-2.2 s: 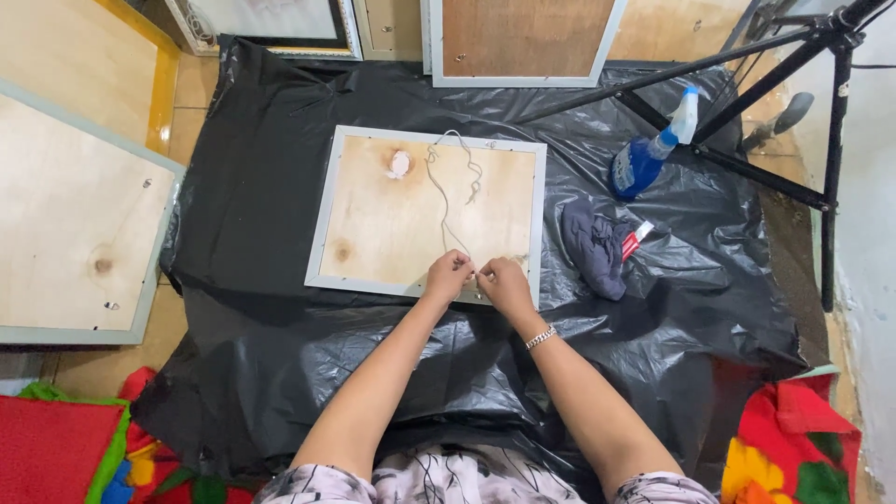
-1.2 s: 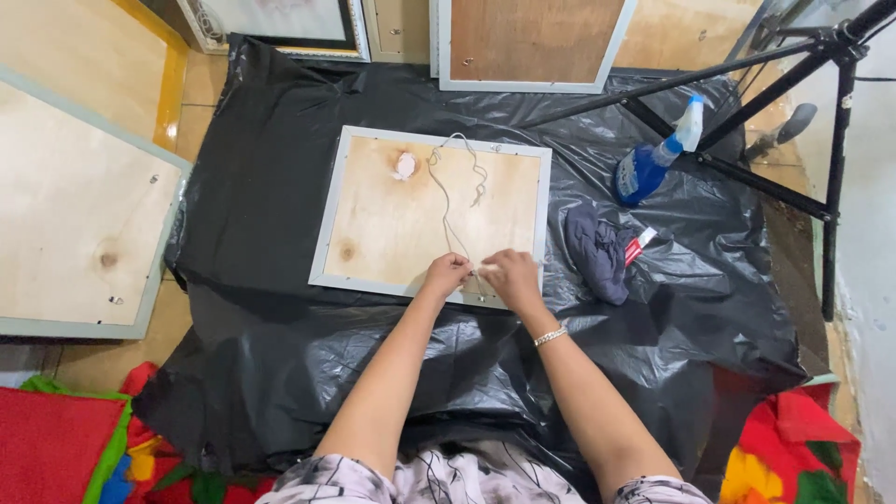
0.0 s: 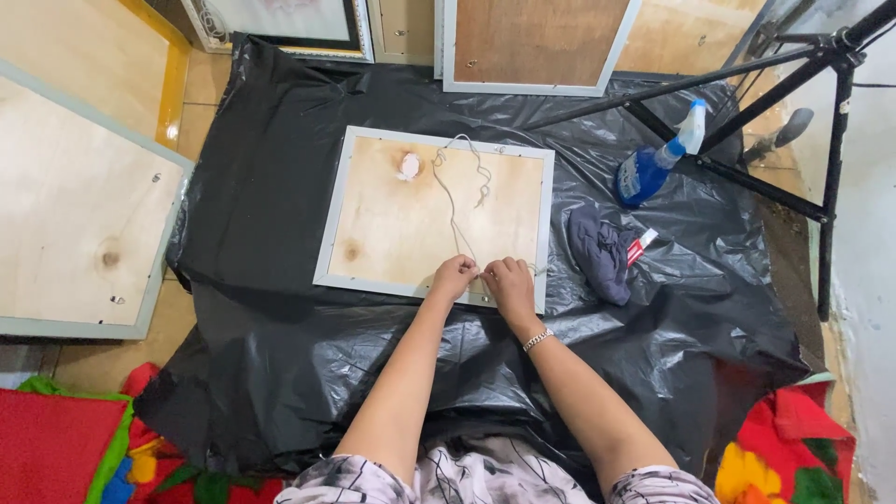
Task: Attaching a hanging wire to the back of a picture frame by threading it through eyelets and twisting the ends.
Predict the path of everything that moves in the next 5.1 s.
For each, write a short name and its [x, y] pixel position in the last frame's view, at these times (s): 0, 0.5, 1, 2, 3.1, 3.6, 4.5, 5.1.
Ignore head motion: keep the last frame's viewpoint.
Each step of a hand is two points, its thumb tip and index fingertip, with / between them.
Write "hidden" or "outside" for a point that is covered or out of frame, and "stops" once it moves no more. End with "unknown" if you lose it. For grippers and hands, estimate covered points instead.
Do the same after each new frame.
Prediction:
right hand: [481, 275]/[489, 273] [479, 275]/[484, 273] [476, 289]/[478, 284] [490, 276]/[486, 271] [477, 279]/[481, 275] [502, 255]/[501, 258] [485, 280]/[486, 275] [485, 276]/[485, 272]

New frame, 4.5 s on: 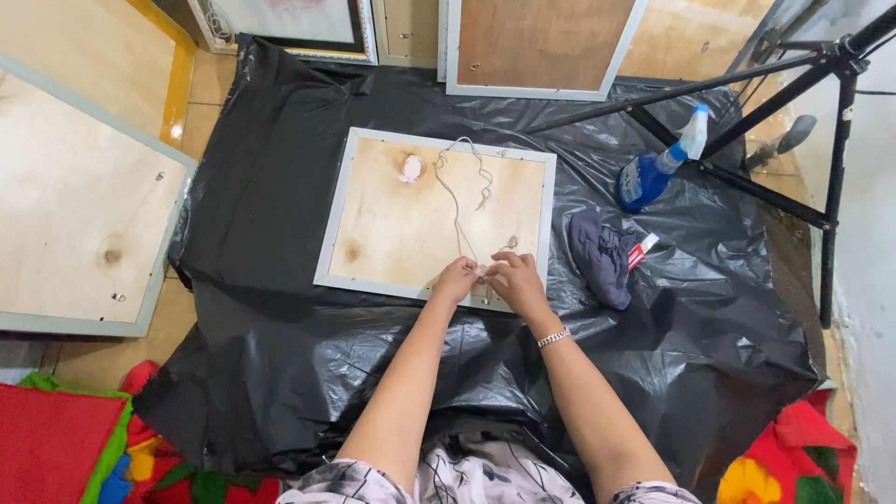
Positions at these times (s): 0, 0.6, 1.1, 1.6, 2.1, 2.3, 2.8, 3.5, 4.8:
right hand: [488, 282]/[489, 277] [488, 279]/[488, 275] [488, 280]/[491, 276] [487, 280]/[486, 281] [479, 290]/[479, 289] [479, 296]/[484, 293] [488, 286]/[494, 286] [499, 258]/[501, 269] [489, 268]/[491, 253]

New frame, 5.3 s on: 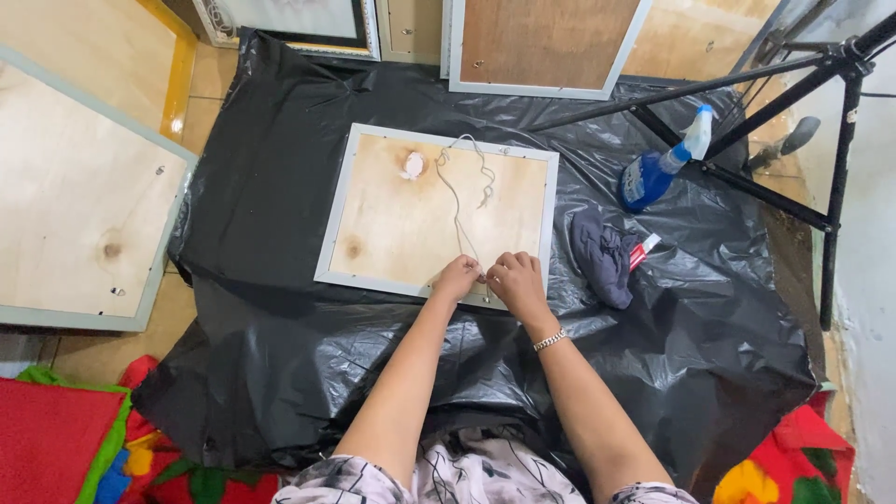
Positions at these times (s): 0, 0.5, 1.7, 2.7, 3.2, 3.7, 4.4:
right hand: [490, 281]/[492, 278] [489, 276]/[493, 271] [479, 273]/[484, 273] [491, 280]/[493, 281] [507, 249]/[502, 267] [485, 269]/[487, 253] [481, 281]/[485, 271]

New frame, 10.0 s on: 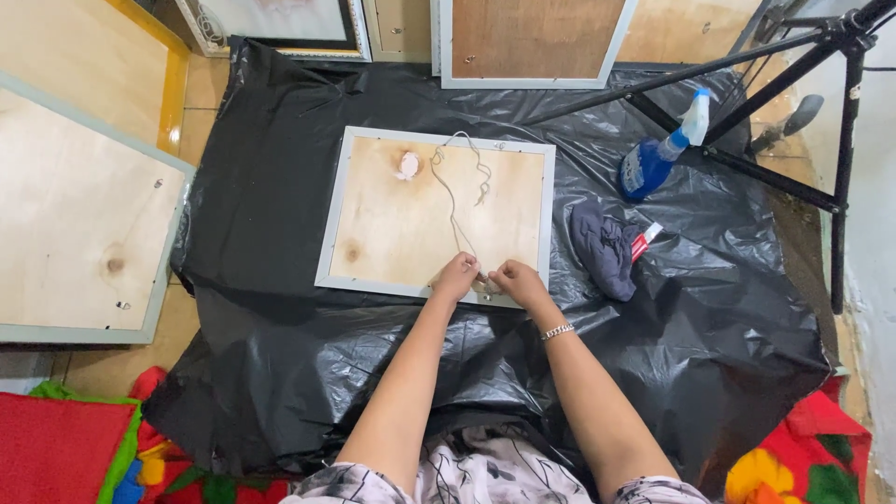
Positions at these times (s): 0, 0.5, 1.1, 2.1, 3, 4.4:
right hand: [490, 274]/[497, 281] [486, 269]/[491, 280] [491, 282]/[492, 280] [491, 279]/[492, 277] [476, 292]/[484, 288] [495, 276]/[495, 283]

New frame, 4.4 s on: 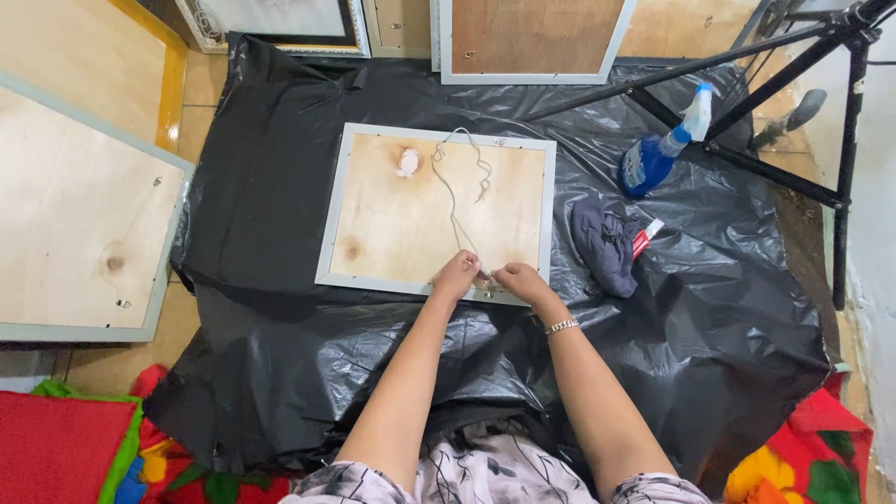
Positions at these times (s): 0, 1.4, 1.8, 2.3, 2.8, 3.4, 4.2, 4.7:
right hand: [496, 274]/[496, 280] [492, 274]/[494, 273] [489, 277]/[493, 274] [489, 280]/[488, 281] [485, 282]/[482, 282] [481, 289]/[486, 283] [493, 274]/[494, 277] [491, 277]/[492, 274]

